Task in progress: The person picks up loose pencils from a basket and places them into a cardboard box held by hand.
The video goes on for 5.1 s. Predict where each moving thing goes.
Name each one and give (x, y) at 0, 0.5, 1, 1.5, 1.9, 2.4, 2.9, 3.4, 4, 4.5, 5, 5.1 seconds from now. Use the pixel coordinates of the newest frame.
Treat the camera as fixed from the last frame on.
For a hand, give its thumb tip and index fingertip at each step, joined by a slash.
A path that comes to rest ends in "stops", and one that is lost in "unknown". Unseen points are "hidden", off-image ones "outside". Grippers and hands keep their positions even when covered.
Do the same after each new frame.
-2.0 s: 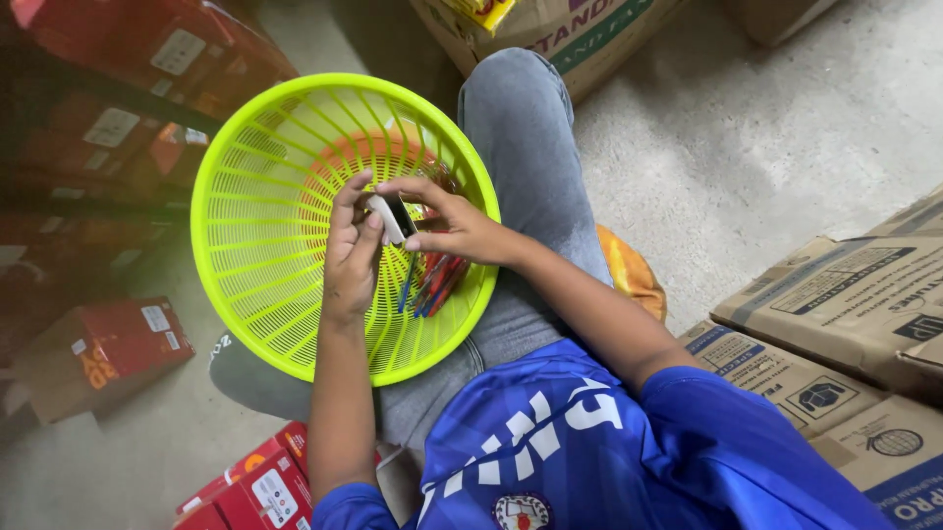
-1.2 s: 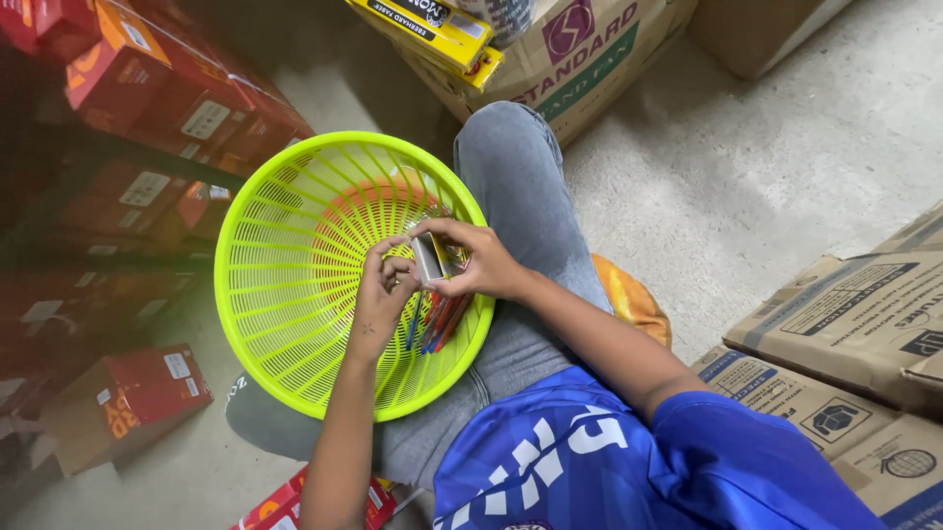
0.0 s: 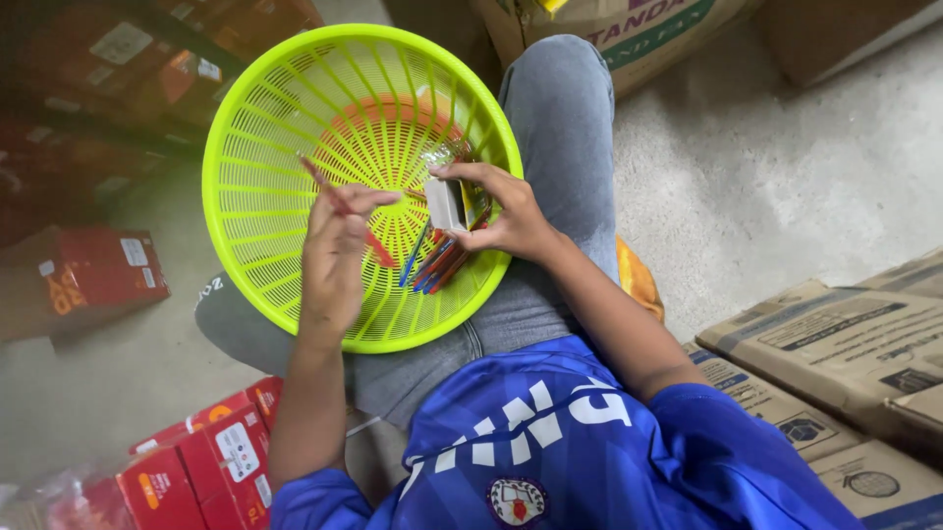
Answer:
small yellow cardboard pencil box: (449, 203) (456, 198) (462, 201) (464, 206) (464, 209) (466, 203) (459, 191) (457, 211) (421, 237) (403, 261) (418, 258) (420, 261)
red pen: (348, 211) (415, 230) hidden hidden hidden hidden hidden hidden hidden hidden hidden hidden
left hand: (367, 217)/(384, 198) (440, 233)/(424, 215) (455, 234)/(456, 194) (421, 208)/(406, 201) (439, 185)/(429, 180) (413, 232)/(394, 216) (468, 224)/(454, 212) (476, 241)/(439, 185) (437, 253)/(408, 210) (413, 282)/(395, 246) (421, 284)/(402, 244) (424, 283)/(404, 246)
right hand: (453, 232)/(447, 174) (454, 233)/(458, 170) (459, 234)/(466, 172) (462, 234)/(468, 170) (463, 235)/(467, 174) (463, 236)/(467, 173) (471, 238)/(470, 172) (473, 239)/(473, 173) (447, 289)/(444, 208) (533, 275)/(523, 260) (505, 234)/(509, 192) (503, 222)/(504, 193)

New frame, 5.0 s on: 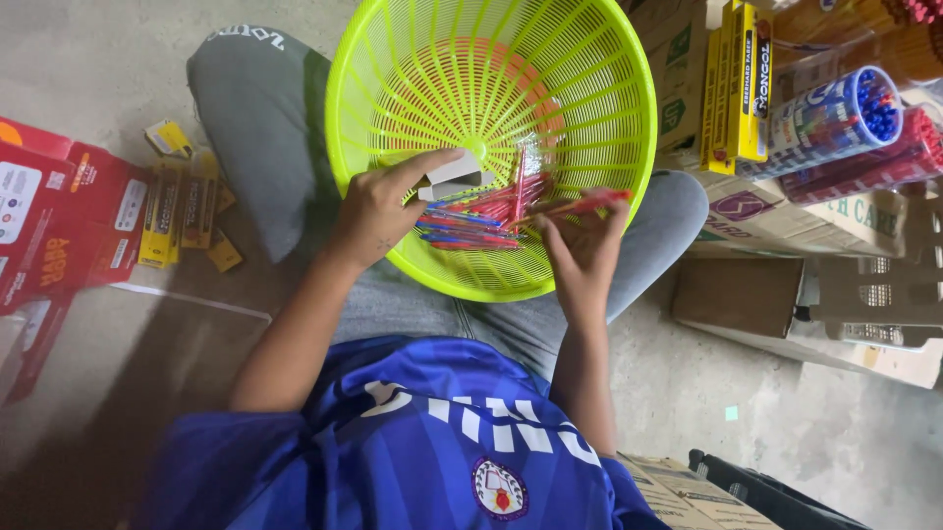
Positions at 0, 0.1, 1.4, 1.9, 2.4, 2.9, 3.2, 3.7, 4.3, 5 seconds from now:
small yellow cardboard pencil box: (451, 177) (450, 181) (451, 189) (462, 169) (495, 189) (493, 183) (477, 164) (474, 167) (479, 165) (483, 166)
red pen: (578, 208) (592, 222) hidden hidden hidden hidden hidden hidden hidden hidden
red pen: hidden hidden hidden hidden hidden hidden hidden (599, 209) (539, 230) (482, 197)
left hand: (425, 198)/(455, 154) (429, 199)/(455, 157) (422, 207)/(451, 168) (443, 193)/(464, 155) (468, 221)/(510, 170) (474, 214)/(480, 158) (463, 186)/(475, 152) (464, 180)/(486, 149) (472, 188)/(474, 161) (467, 182)/(497, 149)
right hand: (543, 225)/(580, 195) (566, 227)/(592, 206) (508, 207)/(527, 173) (486, 240)/(492, 209) (481, 227)/(475, 194) (494, 220)/(486, 193) (522, 216)/(515, 208) (600, 227)/(612, 213) (534, 236)/(551, 229) (491, 224)/(516, 188)

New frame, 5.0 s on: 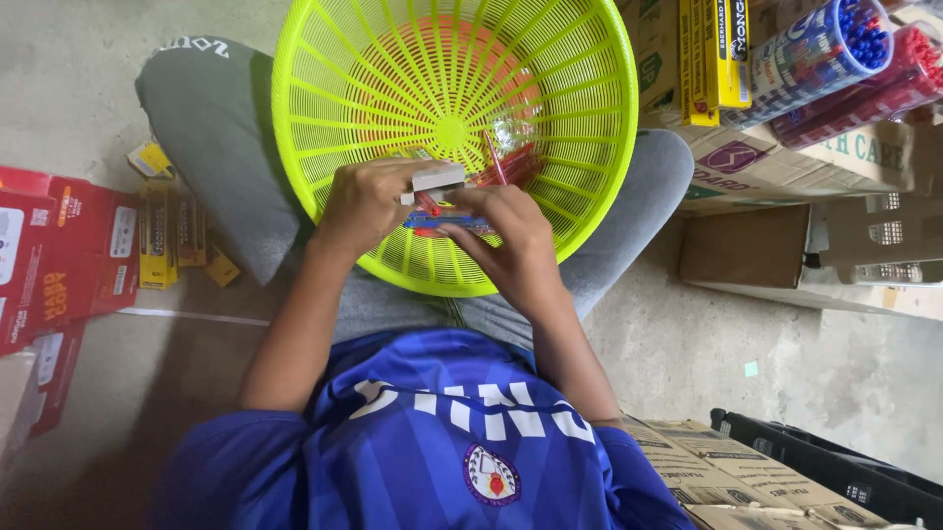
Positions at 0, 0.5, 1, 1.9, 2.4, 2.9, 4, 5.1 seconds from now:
small yellow cardboard pencil box: (435, 181) (441, 182) (436, 180) (421, 185) (426, 191) (430, 200) stops
red pen: (495, 160) (495, 160) (495, 160) (495, 160) (495, 160) hidden (479, 241) (436, 222)
left hand: (424, 199)/(444, 163) (429, 195)/(438, 165) (419, 191)/(437, 169) (424, 197)/(426, 166) (418, 211)/(429, 170) (417, 217)/(432, 181) (404, 221)/(423, 178) (395, 221)/(424, 176)
right hand: (444, 229)/(458, 190) (440, 224)/(433, 200) (433, 214)/(425, 192) (484, 231)/(500, 204) (490, 230)/(485, 205) (444, 256)/(421, 224) (491, 261)/(489, 233) (441, 236)/(436, 220)

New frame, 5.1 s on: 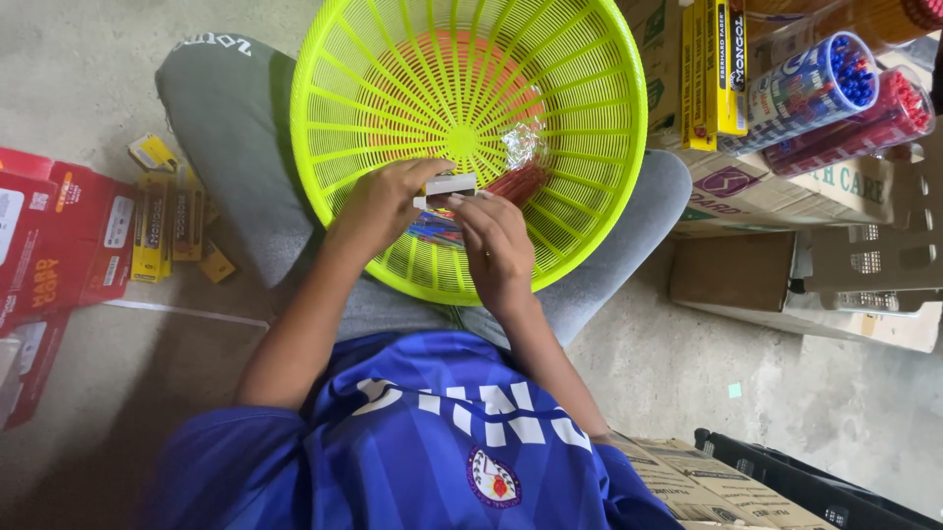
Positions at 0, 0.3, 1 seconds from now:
red pen: (460, 206) (468, 217) (472, 224)
right hand: (460, 221)/(459, 204) (464, 224)/(469, 203) (468, 227)/(489, 224)

